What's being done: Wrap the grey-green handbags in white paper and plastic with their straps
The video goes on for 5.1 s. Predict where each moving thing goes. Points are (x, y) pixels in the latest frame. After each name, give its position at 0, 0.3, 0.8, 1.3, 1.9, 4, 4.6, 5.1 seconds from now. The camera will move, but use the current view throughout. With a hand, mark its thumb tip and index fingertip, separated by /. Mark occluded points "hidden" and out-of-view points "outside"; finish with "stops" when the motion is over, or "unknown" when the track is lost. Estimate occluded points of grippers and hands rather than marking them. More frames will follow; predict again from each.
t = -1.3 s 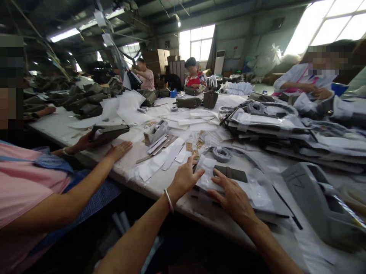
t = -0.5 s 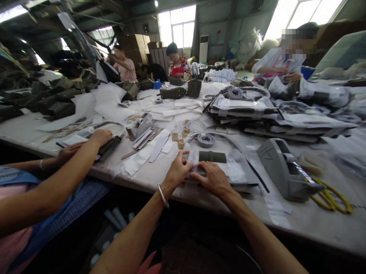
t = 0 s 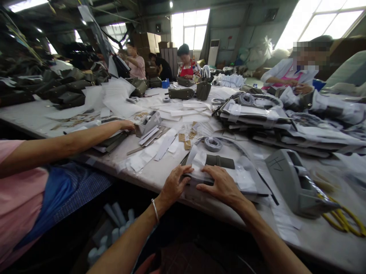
left hand: (188, 178)/(191, 168) (188, 179)/(193, 177) (194, 178)/(197, 178) (193, 177)/(205, 171) (199, 168)/(199, 155) (201, 170)/(199, 174) (199, 169)/(199, 174) (200, 178)/(202, 182)
right hand: (198, 185)/(200, 172) (199, 181)/(199, 174) (204, 175)/(205, 178) (206, 172)/(208, 176) (208, 174)/(206, 173) (208, 181)/(208, 182) (210, 173)/(211, 180) (208, 166)/(209, 170)

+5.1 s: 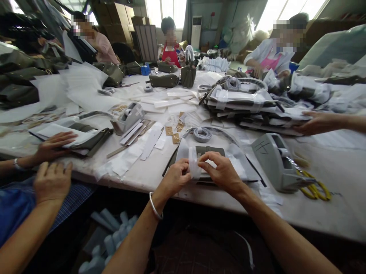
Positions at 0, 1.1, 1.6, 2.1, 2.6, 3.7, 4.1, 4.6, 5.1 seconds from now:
grey-green handbag wrapped in white paper: (210, 163) (203, 161) (211, 163) stops
left hand: (191, 174)/(193, 178) (187, 171)/(196, 158) (187, 170)/(193, 170) (189, 173)/(194, 178) (192, 175)/(187, 155) (194, 169)/(189, 171) (196, 170)/(189, 167) (187, 164)/(189, 162) (187, 163)/(189, 160)

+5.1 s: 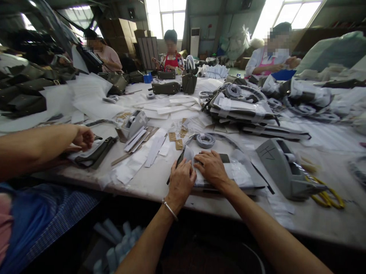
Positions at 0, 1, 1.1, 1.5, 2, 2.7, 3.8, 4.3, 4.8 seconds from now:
left hand: (192, 170)/(194, 167) (196, 172)/(197, 173) (196, 172)/(197, 173) (199, 168)/(197, 168) (202, 163)/(199, 160) (222, 184)/(220, 165) (219, 187)/(235, 180) stops
right hand: (195, 164)/(194, 160) (189, 158)/(188, 158) (189, 154)/(189, 156) (219, 160)/(217, 152) (223, 176)/(222, 161) (225, 192)/(221, 164) (257, 179)/(249, 168) (251, 176)/(245, 167) (252, 182)/(251, 178)

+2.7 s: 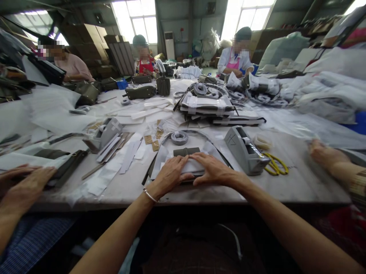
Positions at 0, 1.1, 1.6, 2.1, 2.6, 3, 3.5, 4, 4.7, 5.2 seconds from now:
grey-green handbag wrapped in white paper: (188, 163) (190, 165) (190, 164) (189, 165) (189, 165) (189, 165) (188, 163) (187, 164) (186, 162) (191, 171)
left hand: (192, 175)/(190, 158) (190, 177)/(202, 169) (190, 179)/(204, 169) (190, 178)/(203, 167) (189, 178)/(203, 166) (188, 178)/(201, 168) (183, 166)/(190, 159) (172, 153)/(173, 149) (154, 158)/(154, 153) (165, 184)/(170, 170)
right hand: (195, 181)/(190, 156) (220, 164)/(215, 156) (218, 163)/(214, 156) (216, 168)/(216, 164) (215, 165)/(214, 162) (215, 158)/(215, 158) (192, 185)/(191, 161) (197, 183)/(192, 159) (193, 184)/(191, 174) (210, 169)/(198, 179)

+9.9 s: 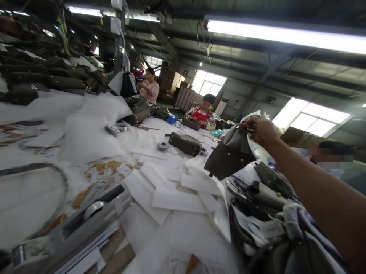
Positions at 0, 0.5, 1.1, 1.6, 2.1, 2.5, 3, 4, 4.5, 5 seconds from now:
grey-green handbag with gold clasp: (230, 155) outside hidden hidden hidden hidden hidden hidden hidden hidden

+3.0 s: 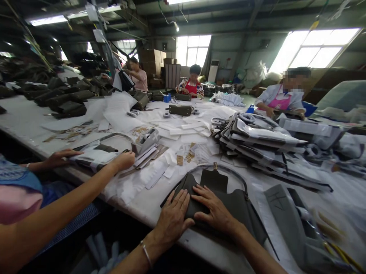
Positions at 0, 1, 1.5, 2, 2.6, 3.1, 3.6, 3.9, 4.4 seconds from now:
grey-green handbag with gold clasp: (214, 205) (210, 195) (209, 197) (212, 204) (224, 209) (220, 218) (216, 211) (213, 206) (214, 206)
white wrapping sheet: hidden hidden (192, 124) (217, 111) (211, 177) (219, 189) (219, 196) (214, 196) (214, 197)
left hand: (192, 219)/(191, 197) (189, 142)/(187, 140) (189, 121)/(188, 122) (184, 143)/(184, 144) (193, 193)/(206, 189) (207, 225)/(216, 204) (205, 224)/(215, 209) (207, 230)/(213, 210) (214, 235)/(217, 212)
right hand: (194, 217)/(190, 197) (197, 209)/(194, 189) (199, 203)/(194, 189) (197, 201)/(194, 188) (200, 198)/(199, 191) (223, 196)/(223, 192) (225, 212)/(215, 203) (218, 209)/(213, 206) (218, 212)/(212, 210)

